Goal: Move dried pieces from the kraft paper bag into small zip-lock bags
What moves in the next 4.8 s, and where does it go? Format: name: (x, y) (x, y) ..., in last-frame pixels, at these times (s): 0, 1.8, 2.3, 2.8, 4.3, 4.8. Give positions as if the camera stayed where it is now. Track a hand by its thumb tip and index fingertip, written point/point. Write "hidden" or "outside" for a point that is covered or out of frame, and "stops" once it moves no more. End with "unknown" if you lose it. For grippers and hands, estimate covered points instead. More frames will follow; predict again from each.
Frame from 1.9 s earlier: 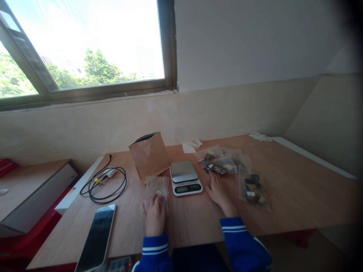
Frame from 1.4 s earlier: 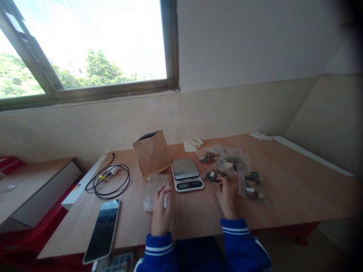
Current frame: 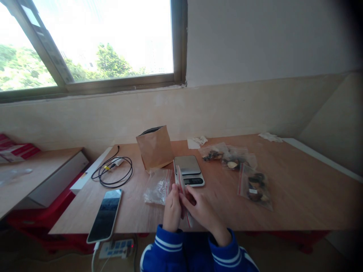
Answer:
clear zip-lock bag with red seal: (183, 198) (188, 188) (181, 181) (166, 174) (172, 181) (170, 182)
left hand: (176, 186)/(183, 200) (175, 186)/(185, 184) (171, 180)/(177, 177) (161, 177)/(167, 172) (167, 178)/(167, 174) (165, 179)/(167, 174)
right hand: (181, 194)/(186, 202) (210, 181)/(204, 194) (217, 180)/(207, 196) (211, 173)/(202, 184) (168, 182)/(166, 175) (165, 183)/(163, 178)

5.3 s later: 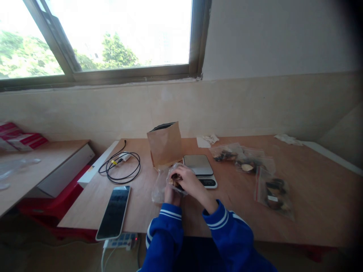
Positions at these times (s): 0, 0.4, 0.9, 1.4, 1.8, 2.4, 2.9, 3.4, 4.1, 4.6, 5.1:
clear zip-lock bag with red seal: (177, 180) (179, 177) (179, 178) (178, 179) (178, 179) (176, 174) (176, 172) (176, 169) stops
bunch of dark dried slices: (176, 178) (183, 146) (173, 124) (172, 131) hidden hidden hidden hidden hidden hidden hidden
bunch of dark dried slices: hidden (178, 181) (178, 182) (177, 183) (177, 182) (177, 175) (177, 169) (178, 167) (179, 166) (177, 163) (179, 145)
right hand: (176, 179)/(169, 178) (177, 149)/(177, 147) (170, 126)/(170, 123) (171, 134)/(169, 129) (172, 133)/(169, 134) (172, 181)/(172, 181) (173, 180)/(174, 175) (173, 172)/(172, 169) (174, 176)/(173, 167) (173, 169)/(169, 162) (176, 146)/(177, 138)

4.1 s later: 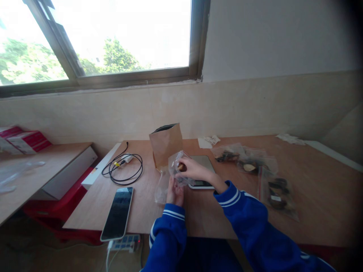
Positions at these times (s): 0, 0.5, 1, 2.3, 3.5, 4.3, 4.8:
bunch of dark dried slices: (181, 167) (179, 163) (182, 146) (170, 132) hidden hidden hidden
right hand: (177, 176)/(175, 168) (175, 169)/(172, 163) (178, 147)/(179, 139) (166, 134)/(162, 129) (176, 175)/(175, 176) (175, 122)/(172, 123) (172, 125)/(170, 126)

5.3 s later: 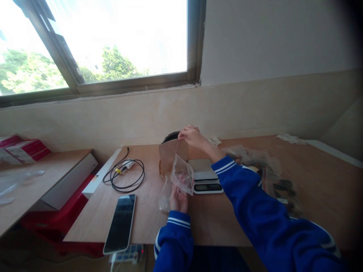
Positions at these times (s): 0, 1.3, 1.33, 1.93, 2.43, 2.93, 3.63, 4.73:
clear zip-lock bag with red seal: (182, 176) (202, 188) (202, 188) (189, 192) (196, 195) stops
clear zip-lock bag with red seal: (285, 194) (285, 194) (285, 194) (285, 191) (279, 193) (279, 192) (229, 184) (218, 202)
left hand: (177, 184)/(176, 177) (177, 183)/(176, 181) (177, 183)/(175, 181) (168, 192)/(166, 187) (169, 188)/(158, 184) (168, 191)/(168, 189) (209, 192)/(212, 192) (210, 195)/(209, 206)
right hand: (180, 137)/(179, 140) (196, 196)/(193, 183) (195, 196)/(192, 183) (262, 191)/(267, 187) (288, 200)/(286, 193) (271, 202)/(268, 199) (243, 191)/(238, 187) (213, 198)/(208, 207)

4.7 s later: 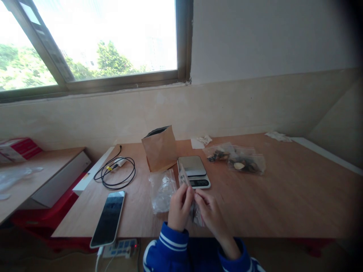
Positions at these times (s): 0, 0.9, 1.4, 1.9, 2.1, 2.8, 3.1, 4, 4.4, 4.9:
clear zip-lock bag with red seal: (191, 196) (198, 189) (177, 179) (174, 183) (173, 185) (173, 185) (170, 184) stops
bunch of dark dried slices: hidden hidden hidden hidden hidden (173, 177) (171, 178) (166, 122) (166, 124) (163, 127)
left hand: (192, 190)/(191, 201) (172, 184)/(179, 195) (167, 173)/(176, 170) unknown
right hand: (194, 193)/(190, 202) (220, 187)/(215, 196) (198, 189)/(193, 203) (171, 176)/(165, 173) (169, 179)/(165, 169) (172, 185)/(166, 180) (169, 186)/(164, 180) (161, 126)/(165, 119) (164, 128)/(164, 122) (163, 131)/(160, 125)

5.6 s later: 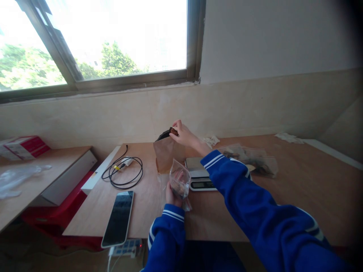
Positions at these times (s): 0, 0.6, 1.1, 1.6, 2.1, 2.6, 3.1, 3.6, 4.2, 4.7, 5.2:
bunch of dark dried slices: (180, 188) (180, 190) (184, 191) (185, 189) (186, 190) (183, 184) (182, 178) (183, 190) (184, 184) (182, 130) (169, 129)
right hand: (171, 133)/(171, 126) (172, 132)/(169, 137) (179, 176)/(177, 180) (194, 203)/(185, 194) (191, 206)/(182, 195) (182, 199)/(178, 190) (181, 187)/(175, 183) (184, 194)/(180, 194) (179, 193)/(178, 191) (172, 132)/(171, 131) (164, 135)/(164, 135)

